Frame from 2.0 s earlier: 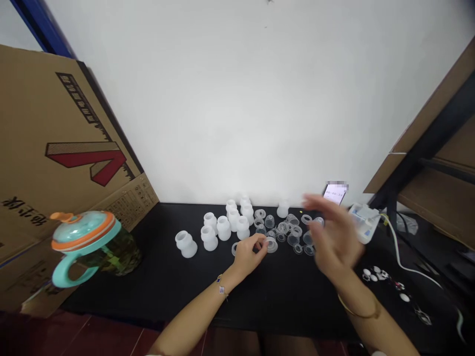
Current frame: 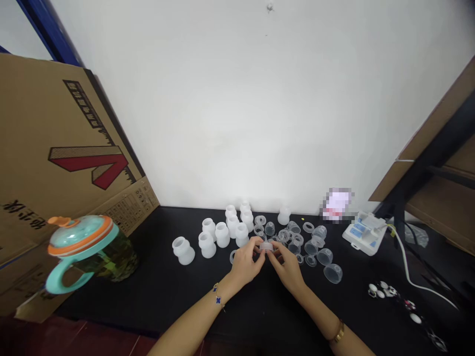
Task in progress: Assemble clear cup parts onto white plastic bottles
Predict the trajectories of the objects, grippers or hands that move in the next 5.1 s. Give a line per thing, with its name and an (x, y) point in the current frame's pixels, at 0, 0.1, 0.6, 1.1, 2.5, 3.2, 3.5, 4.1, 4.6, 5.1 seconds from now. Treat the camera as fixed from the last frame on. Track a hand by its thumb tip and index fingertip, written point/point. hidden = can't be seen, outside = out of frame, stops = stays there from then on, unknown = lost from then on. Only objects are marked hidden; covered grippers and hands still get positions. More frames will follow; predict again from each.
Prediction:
right hand: (269, 251)/(267, 245) (269, 251)/(267, 246) (269, 251)/(266, 245) (269, 251)/(266, 247) (267, 252)/(264, 251) (268, 253)/(265, 252) (267, 252)/(264, 253) stops

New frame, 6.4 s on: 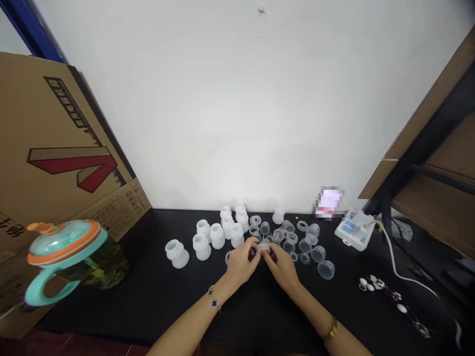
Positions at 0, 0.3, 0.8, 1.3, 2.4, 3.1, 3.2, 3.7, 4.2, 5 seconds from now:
right hand: (264, 250)/(263, 251) (263, 250)/(261, 253) (263, 252)/(262, 257) (262, 252)/(264, 260) (263, 251)/(266, 261) (263, 250)/(261, 247) (263, 250)/(261, 247) (263, 251)/(260, 251) stops

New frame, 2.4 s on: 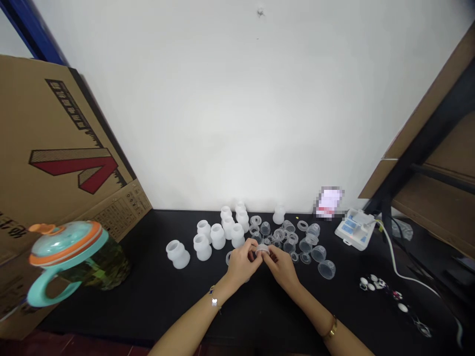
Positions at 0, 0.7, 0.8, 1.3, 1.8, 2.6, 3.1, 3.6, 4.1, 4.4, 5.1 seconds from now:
right hand: (263, 251)/(266, 261) (264, 250)/(261, 247) (264, 250)/(262, 247) (264, 251)/(261, 251) (264, 252)/(261, 251) (264, 252)/(262, 255) (264, 252)/(263, 254) (264, 253)/(261, 252) (264, 251)/(262, 255) stops

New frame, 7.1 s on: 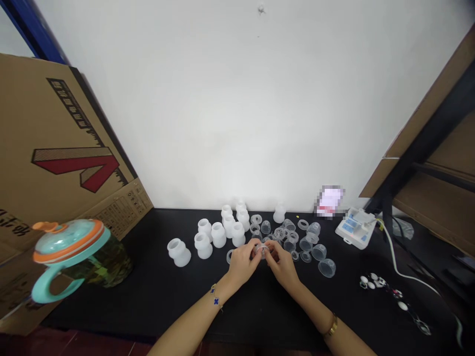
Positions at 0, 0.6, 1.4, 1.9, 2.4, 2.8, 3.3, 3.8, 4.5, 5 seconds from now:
right hand: (264, 250)/(263, 248) (265, 249)/(263, 248) (265, 248)/(265, 252) (264, 249)/(263, 251) (265, 249)/(262, 249) (266, 249)/(263, 249) (264, 250)/(262, 249) (264, 252)/(262, 249) (264, 256)/(259, 250) (263, 260)/(258, 249)

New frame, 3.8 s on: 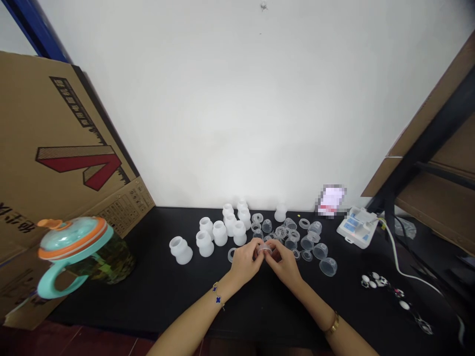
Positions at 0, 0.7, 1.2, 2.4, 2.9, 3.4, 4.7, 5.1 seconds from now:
clear plastic collar cap: (265, 249) (263, 250) (262, 251) (270, 246) (269, 248) (272, 252) (279, 243) (273, 243)
clear plastic ring: (232, 255) (232, 255) (232, 255) (232, 255) (232, 255) (232, 255) (246, 270) (247, 272)
left hand: (261, 250)/(264, 246) (258, 250)/(260, 248) (257, 249)/(257, 250) (263, 252)/(266, 238) (264, 252)/(267, 241) (263, 250)/(268, 251) (248, 234)/(247, 224) (258, 242)/(258, 230)
right hand: (265, 251)/(264, 247) (265, 254)/(261, 248) (265, 259)/(260, 247) (276, 240)/(273, 242) (274, 242)/(272, 245) (275, 241)/(275, 251) (287, 234)/(280, 235) (282, 235)/(274, 234)

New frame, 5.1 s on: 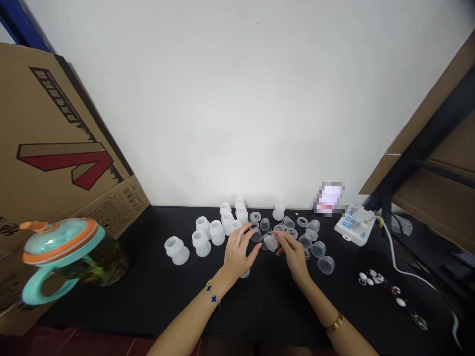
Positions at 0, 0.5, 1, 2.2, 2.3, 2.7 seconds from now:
clear plastic collar cap: (271, 242) (267, 244) (272, 252) (278, 238) (277, 235) (279, 231)
white plastic bottle: (236, 228) (236, 229) (245, 235) (255, 239) stops
clear plastic ring: (244, 272) (231, 252) stops
left hand: (255, 242)/(255, 230) (241, 228)/(237, 224) (245, 236)/(246, 233) (260, 248)/(254, 230) stops
right hand: (280, 235)/(272, 233) (274, 236)/(268, 234) (272, 237)/(269, 244) (283, 230)/(280, 230) (283, 230)/(279, 228) (286, 230)/(283, 226)

